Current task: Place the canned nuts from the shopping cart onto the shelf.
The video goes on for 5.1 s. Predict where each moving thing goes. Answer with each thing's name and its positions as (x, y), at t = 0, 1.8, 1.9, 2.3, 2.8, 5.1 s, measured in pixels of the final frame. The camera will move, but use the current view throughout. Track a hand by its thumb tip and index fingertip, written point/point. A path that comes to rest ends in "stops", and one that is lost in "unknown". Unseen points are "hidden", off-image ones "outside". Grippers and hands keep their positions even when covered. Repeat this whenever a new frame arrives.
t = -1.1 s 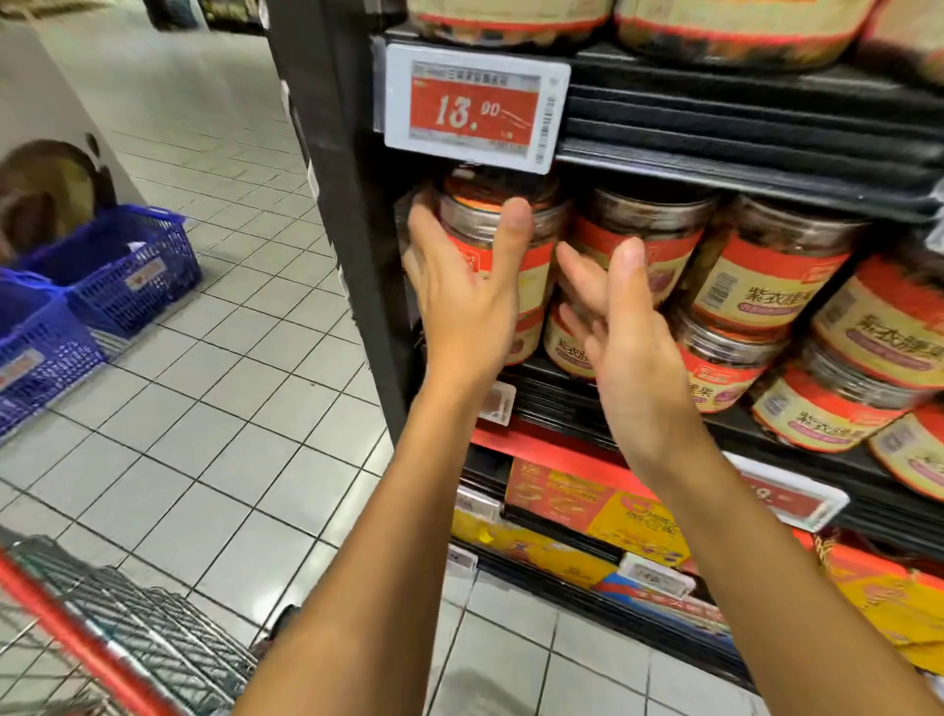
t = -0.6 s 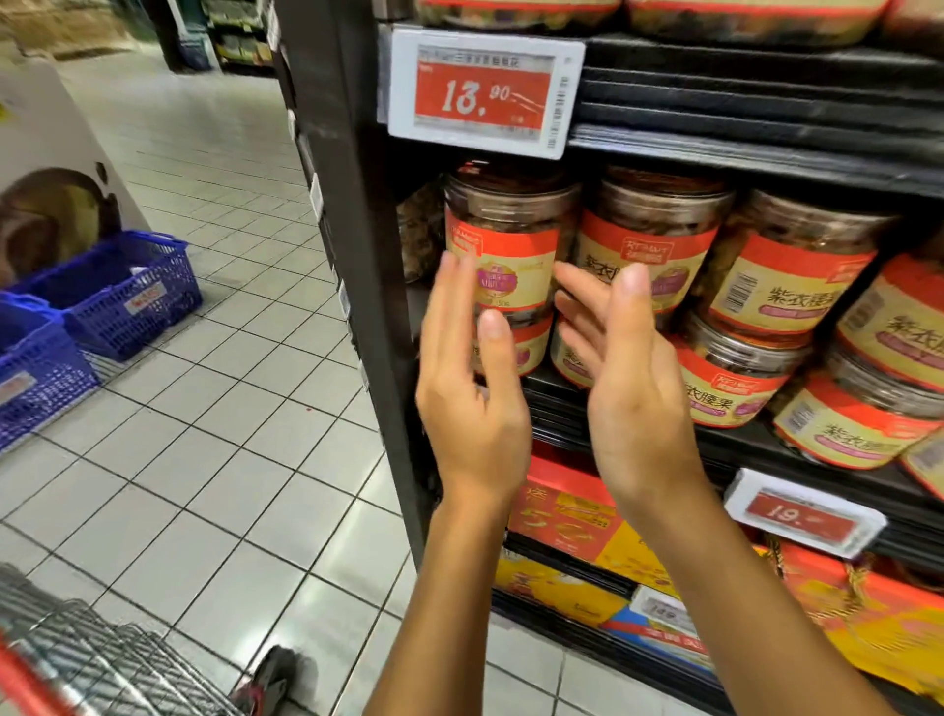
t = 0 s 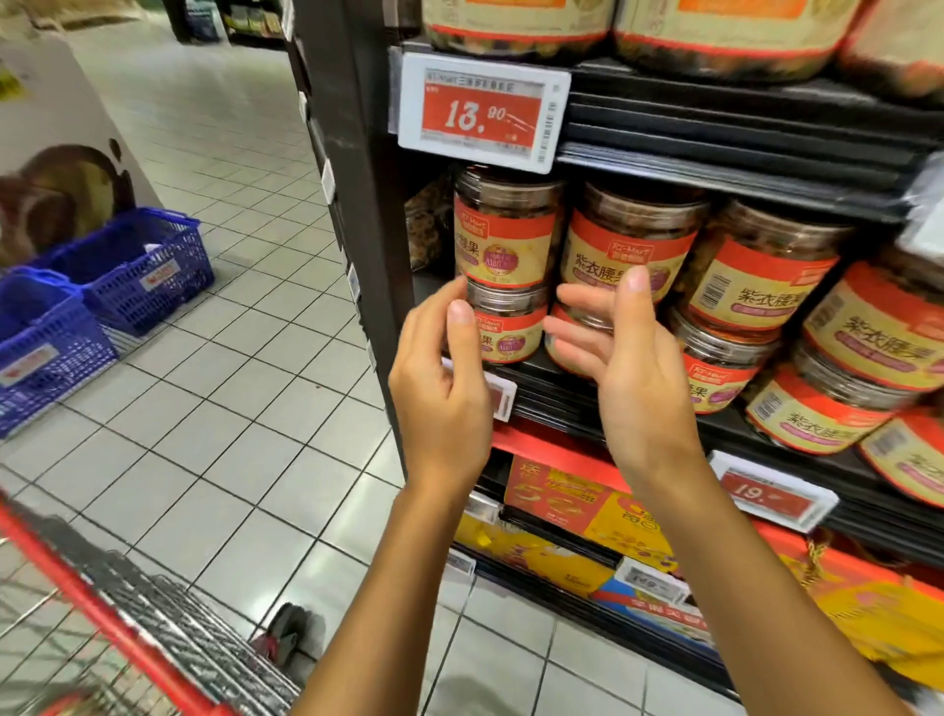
cashew jar with red and yellow label: hidden outside outside outside outside (613, 352)
left hand: (448, 308)/(473, 283) outside outside outside outside (656, 351)/(546, 302)
right hand: (627, 276)/(552, 287) outside outside unknown

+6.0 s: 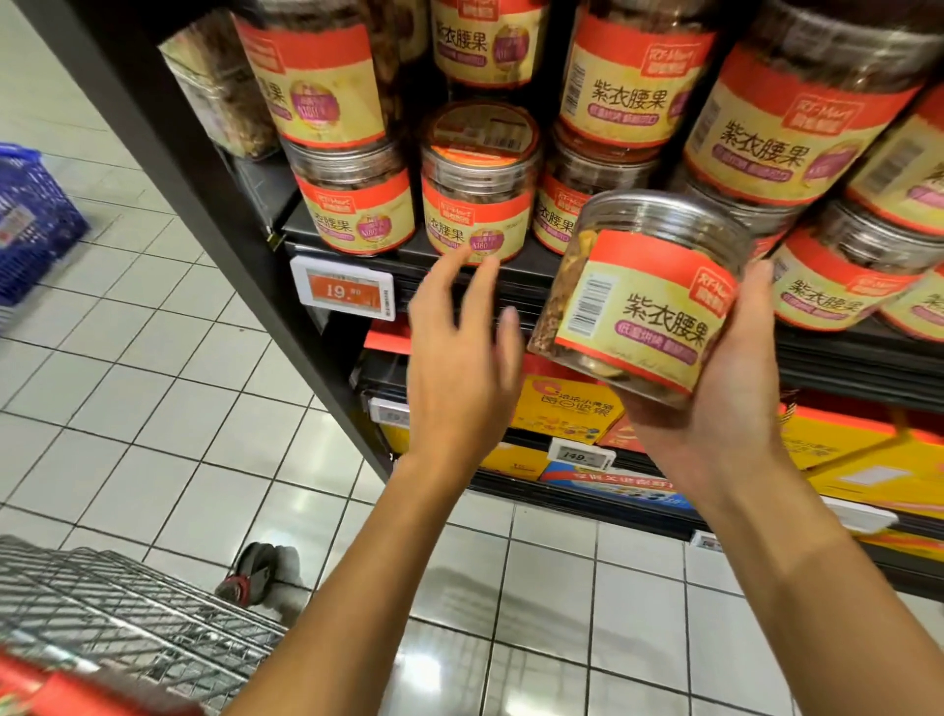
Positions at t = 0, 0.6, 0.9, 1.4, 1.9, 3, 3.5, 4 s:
cashew jar with red and yellow label: (479, 185) (476, 205) stops
cashew jar with red and yellow label: hidden (475, 244) (498, 98) (488, 71) stops
left hand: (473, 280)/(477, 257) (523, 186)/(433, 139) outside/(437, 42) (469, 191)/(450, 124) (405, 287)/(408, 243) unknown

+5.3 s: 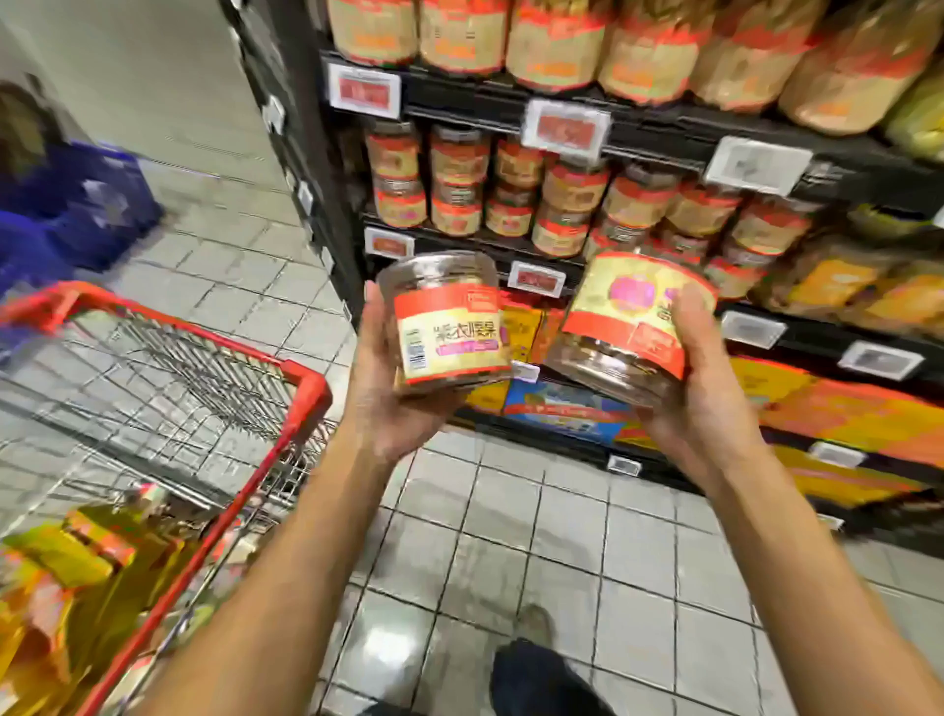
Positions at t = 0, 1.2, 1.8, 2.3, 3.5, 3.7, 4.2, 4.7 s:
cashew jar with red and yellow label: (447, 322) (508, 255) (516, 225) (515, 225) (512, 201) stops
cashew jar with red and yellow label: (631, 325) (585, 279) (591, 309) (576, 268) (523, 247) (503, 254) (515, 272) (502, 243)
left hand: (393, 284)/(479, 288) (491, 207)/(523, 224) (530, 215)/(496, 198) (511, 272)/(503, 244) (541, 237)/(539, 252) (519, 224)/(530, 248) (490, 235)/(522, 260) (502, 215)/(498, 219)
right hand: (676, 295)/(614, 289) (618, 264)/(598, 260) (621, 297)/(596, 288) (605, 257)/(586, 252) (559, 241)/(551, 228) (506, 330)/(520, 231) (503, 299)/(507, 268) (547, 236)/(539, 235)

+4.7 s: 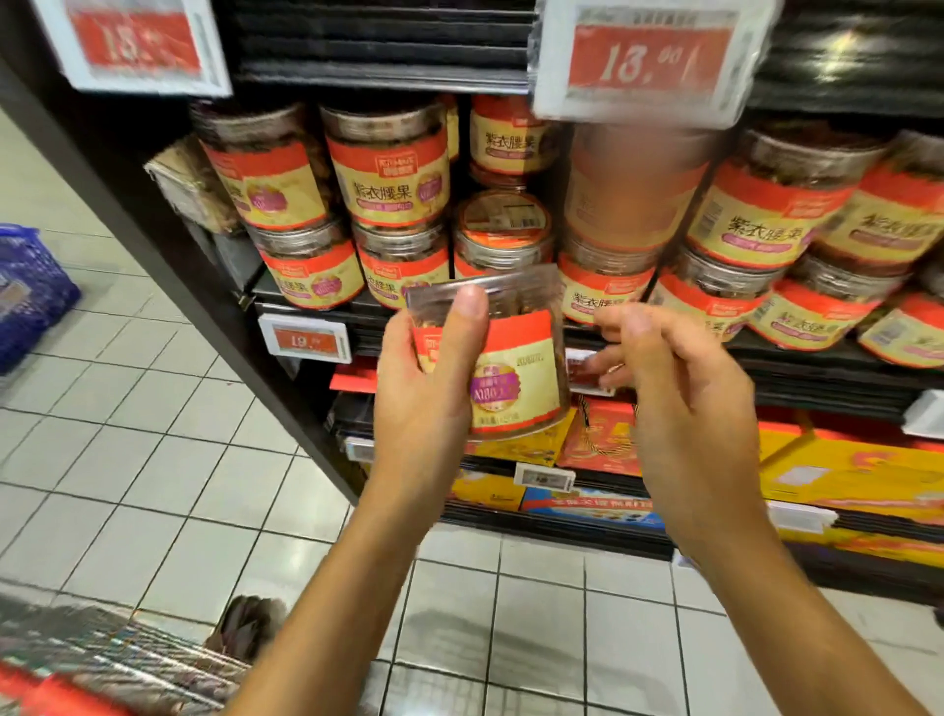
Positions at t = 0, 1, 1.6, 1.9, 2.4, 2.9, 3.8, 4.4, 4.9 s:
cashew jar with red and yellow label: (494, 354) (509, 179) (598, 169) stops
left hand: (483, 283)/(476, 282) (473, 251)/(465, 202) (136, 570)/(221, 544) unknown
right hand: (603, 325)/(576, 314) (570, 207)/(542, 273) (387, 438)/(348, 466) unknown

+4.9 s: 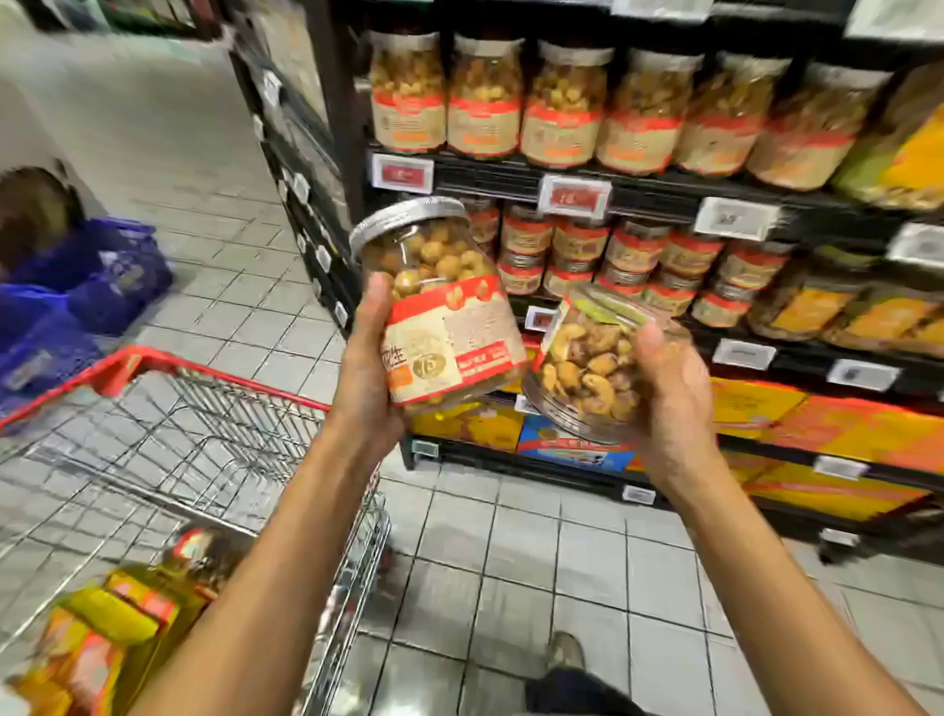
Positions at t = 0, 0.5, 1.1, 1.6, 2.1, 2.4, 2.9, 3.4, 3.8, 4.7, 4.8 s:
large peanut jar with silver lid: (438, 307) (659, 225) (718, 137) (729, 142) (708, 135) (717, 141) (717, 141) (717, 141) (717, 141) hidden hidden
cashew jar with green sticker: (602, 365) (838, 277) (843, 226) (872, 203) (873, 193) (860, 193) (744, 215) (680, 299) (704, 302) (647, 286) (645, 283)
left hand: (389, 286)/(460, 289) (713, 171)/(675, 179) (806, 117)/(704, 97) (773, 173)/(730, 137) (727, 196)/(728, 157) (735, 174)/(723, 152) (739, 177)/(750, 212) (625, 246)/(645, 273) (697, 260)/(688, 273) (672, 289)/(609, 265) (671, 286)/(609, 263)
right hand: (625, 329)/(611, 317) (890, 231)/(838, 250) (885, 190)/(849, 209) (910, 166)/(861, 181) (909, 154)/(867, 166) (903, 142)/(847, 166) (787, 209)/(790, 158) (667, 340)/(686, 271) (763, 262)/(683, 269) (682, 329)/(663, 316) (678, 326)/(659, 313)

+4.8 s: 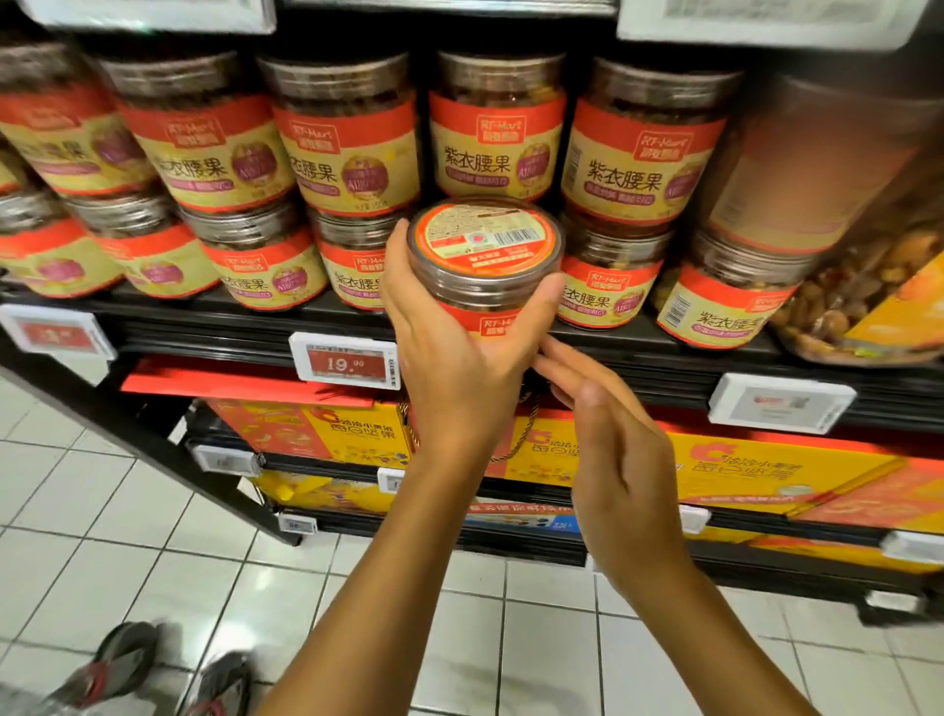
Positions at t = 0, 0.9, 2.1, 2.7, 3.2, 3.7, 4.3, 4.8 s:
cashew jar with green sticker: (485, 270) (487, 251) hidden hidden hidden hidden hidden hidden
left hand: (552, 273)/(408, 224) (459, 319)/(450, 281) unknown
right hand: (581, 384)/(534, 346) (552, 326)/(518, 297) unknown

